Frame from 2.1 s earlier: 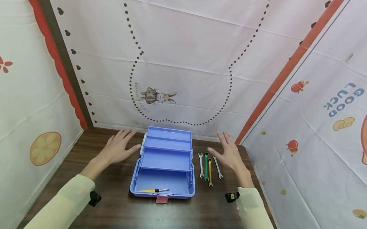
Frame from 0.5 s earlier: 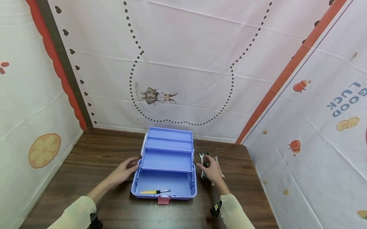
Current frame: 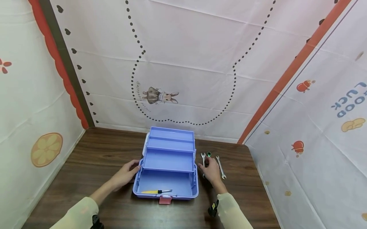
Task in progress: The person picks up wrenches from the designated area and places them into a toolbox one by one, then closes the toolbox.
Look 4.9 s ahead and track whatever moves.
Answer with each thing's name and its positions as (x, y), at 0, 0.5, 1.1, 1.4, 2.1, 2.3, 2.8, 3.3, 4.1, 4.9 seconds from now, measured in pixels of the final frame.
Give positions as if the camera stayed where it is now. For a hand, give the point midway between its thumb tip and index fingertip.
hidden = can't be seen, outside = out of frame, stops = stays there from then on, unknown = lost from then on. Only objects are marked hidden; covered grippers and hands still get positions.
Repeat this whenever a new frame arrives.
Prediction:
large silver open-end wrench: (204, 165) (203, 165) (202, 165) (202, 163) (202, 162) (203, 162) (208, 160) (213, 155) (202, 151) (183, 155)
right hand: (200, 163) (201, 164) (201, 165) (201, 166) (202, 165) (203, 165) (206, 162) (211, 157) (199, 152) (180, 157)

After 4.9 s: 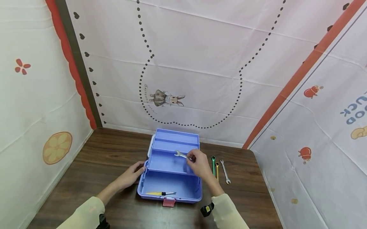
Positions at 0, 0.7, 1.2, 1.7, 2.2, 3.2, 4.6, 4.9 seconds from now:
large silver open-end wrench: (188, 158) (177, 162) (170, 164) (170, 164) (170, 164) (168, 167) stops
right hand: (185, 160) (174, 164) (166, 166) (166, 166) (166, 166) (166, 166) (196, 157) (203, 156)

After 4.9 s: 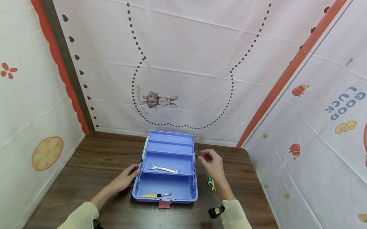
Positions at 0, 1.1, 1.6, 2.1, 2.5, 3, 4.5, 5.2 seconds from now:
green combination wrench: (209, 175) (209, 175) (209, 175) (208, 170) (206, 170) stops
right hand: (198, 156) (205, 164) (204, 167) (205, 168) (203, 168) stops

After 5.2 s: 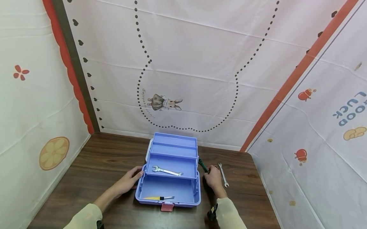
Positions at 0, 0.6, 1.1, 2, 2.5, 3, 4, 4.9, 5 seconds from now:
green combination wrench: (207, 172) (208, 171) (212, 163) (192, 157) (186, 159) (179, 164) (174, 167) stops
right hand: (205, 174) (206, 172) (210, 163) (189, 159) (182, 161) (174, 166) (170, 169) stops

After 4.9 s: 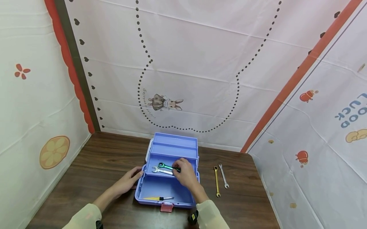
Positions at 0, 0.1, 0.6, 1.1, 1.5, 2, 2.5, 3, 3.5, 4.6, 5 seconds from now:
right hand: (170, 170) (170, 170) (172, 166) (196, 162) (216, 164) (219, 172) (215, 177) stops

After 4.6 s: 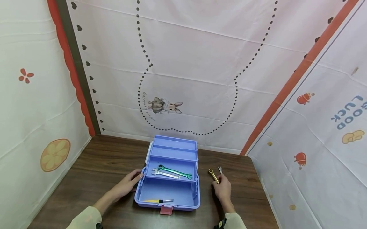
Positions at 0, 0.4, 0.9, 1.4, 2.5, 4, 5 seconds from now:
yellow combination wrench: (218, 182) (218, 181) (213, 169) (203, 165) (185, 168) (175, 172) (174, 174)
right hand: (214, 183) (214, 181) (208, 169) (198, 165) (177, 169) (168, 173) (170, 171)

